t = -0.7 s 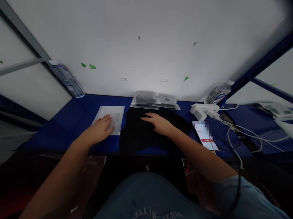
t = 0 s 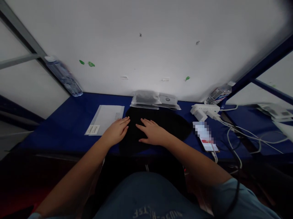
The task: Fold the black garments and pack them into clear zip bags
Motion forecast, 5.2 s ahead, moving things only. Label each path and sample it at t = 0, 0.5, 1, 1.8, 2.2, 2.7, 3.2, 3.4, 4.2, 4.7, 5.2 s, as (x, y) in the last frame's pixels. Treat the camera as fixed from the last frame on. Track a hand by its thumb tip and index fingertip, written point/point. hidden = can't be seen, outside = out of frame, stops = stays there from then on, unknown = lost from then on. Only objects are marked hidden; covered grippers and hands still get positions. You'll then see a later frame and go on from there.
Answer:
left hand: (128, 127)/(131, 120) (128, 128)/(131, 122) (120, 128)/(128, 121) (126, 128)/(132, 122) (135, 134)/(143, 128) (132, 131)/(138, 124) (143, 127)/(145, 117) (141, 121)/(141, 113) (134, 114)/(135, 113) (141, 123)/(142, 115) (142, 122)/(143, 114)
right hand: (140, 141)/(136, 125) (137, 133)/(136, 124) (130, 138)/(128, 128) (162, 123)/(160, 118) (164, 127)/(155, 121) (165, 128)/(160, 125) (146, 132)/(149, 119) (148, 130)/(149, 120) (153, 129)/(146, 119) (165, 125)/(156, 116) (185, 128)/(180, 118)

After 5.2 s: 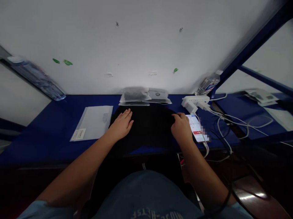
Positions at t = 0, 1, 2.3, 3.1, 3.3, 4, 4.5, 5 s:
left hand: (132, 121)/(133, 112) (117, 115)/(118, 115) (129, 118)/(130, 119) (138, 124)/(137, 114) (139, 125)/(138, 114) (142, 127)/(142, 115) (140, 127)/(140, 115) (140, 127)/(139, 116)
right hand: (176, 122)/(171, 113) (159, 116)/(157, 115) (158, 113)/(157, 112) (154, 119)/(154, 110) (153, 121)/(155, 110) (150, 125)/(150, 113) stops

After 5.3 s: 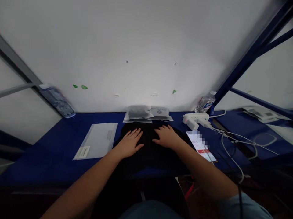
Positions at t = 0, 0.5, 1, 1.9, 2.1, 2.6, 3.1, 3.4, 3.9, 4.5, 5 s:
clear zip bag with folded black garment: (160, 113) (160, 113) (160, 113) (162, 112) (166, 112) (173, 114) (143, 123) (143, 123) (142, 120) stops
left hand: (143, 145)/(144, 133) (143, 145)/(143, 133) (141, 143)/(143, 133) (141, 142)/(143, 133) (141, 143)/(143, 133) (141, 142)/(142, 133) (132, 129)/(135, 123) (128, 128)/(133, 121) (126, 127)/(132, 120) (150, 152)/(153, 146) (152, 147)/(154, 148)
right hand: (152, 140)/(154, 130) (148, 136)/(145, 129) (163, 121)/(163, 117) (174, 119)/(171, 118) (179, 118)/(176, 117) (188, 109)/(183, 113) (156, 120)/(153, 124) (157, 120)/(154, 123) (156, 121)/(152, 120) (160, 116)/(158, 122) (158, 116)/(156, 122)

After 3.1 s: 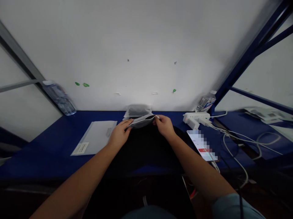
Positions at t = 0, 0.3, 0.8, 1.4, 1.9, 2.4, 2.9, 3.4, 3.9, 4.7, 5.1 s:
clear zip bag with folded black garment: (142, 121) (143, 120) (142, 118) (144, 119) (143, 117) (144, 115) (140, 123) stops
left hand: (131, 126)/(134, 120) (127, 124)/(133, 118) (125, 123)/(131, 117) (149, 148)/(152, 142) (151, 145)/(153, 146) (156, 146)/(159, 140) (157, 146)/(162, 141) (159, 125)/(157, 124) (154, 118)/(156, 119) (151, 122)/(151, 119) (152, 123)/(153, 122)
right hand: (155, 117)/(152, 121) (157, 117)/(153, 120) (156, 118)/(152, 118) (159, 114)/(158, 120) (157, 113)/(155, 120) (159, 113)/(156, 117) (157, 123)/(153, 127) (159, 125)/(158, 127) (157, 119)/(157, 121) (157, 120)/(159, 122) (154, 123)/(156, 125)

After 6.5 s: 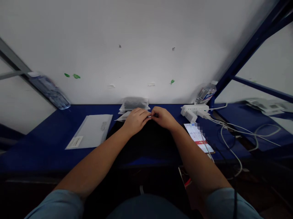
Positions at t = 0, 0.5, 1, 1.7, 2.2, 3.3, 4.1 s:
clear zip bag with folded black garment: (134, 117) (137, 114) stops
left hand: (150, 118)/(150, 115) (143, 115)/(146, 115) (140, 113)/(141, 114) (143, 116)/(142, 117) (143, 117)/(141, 118) (144, 118)/(143, 119) (144, 119)/(144, 119)
right hand: (151, 117)/(152, 118) (154, 114)/(155, 117) (156, 113)/(156, 115) (146, 117)/(146, 118) (145, 118)/(144, 119) (146, 119)/(147, 119) (147, 118)/(148, 121)

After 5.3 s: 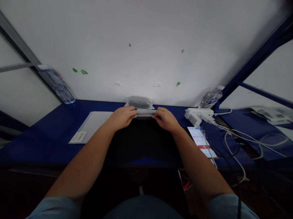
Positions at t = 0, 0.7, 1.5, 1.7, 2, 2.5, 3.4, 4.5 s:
clear zip bag with folded black garment: (143, 113) (142, 113) (150, 118) (150, 118) (151, 120) (151, 121) (150, 121) (141, 117)
left hand: (135, 116)/(134, 119) (137, 120)/(139, 109) (150, 127)/(155, 119) (152, 129)/(158, 120) (154, 132)/(162, 122) (146, 129)/(155, 117) (141, 126)/(153, 115) (131, 119)/(143, 111)
right hand: (155, 117)/(156, 120) (154, 118)/(157, 120) (157, 130)/(153, 126) (160, 129)/(155, 124) (158, 129)/(152, 124) (154, 128)/(148, 123) (155, 126)/(147, 121) (159, 129)/(148, 123)

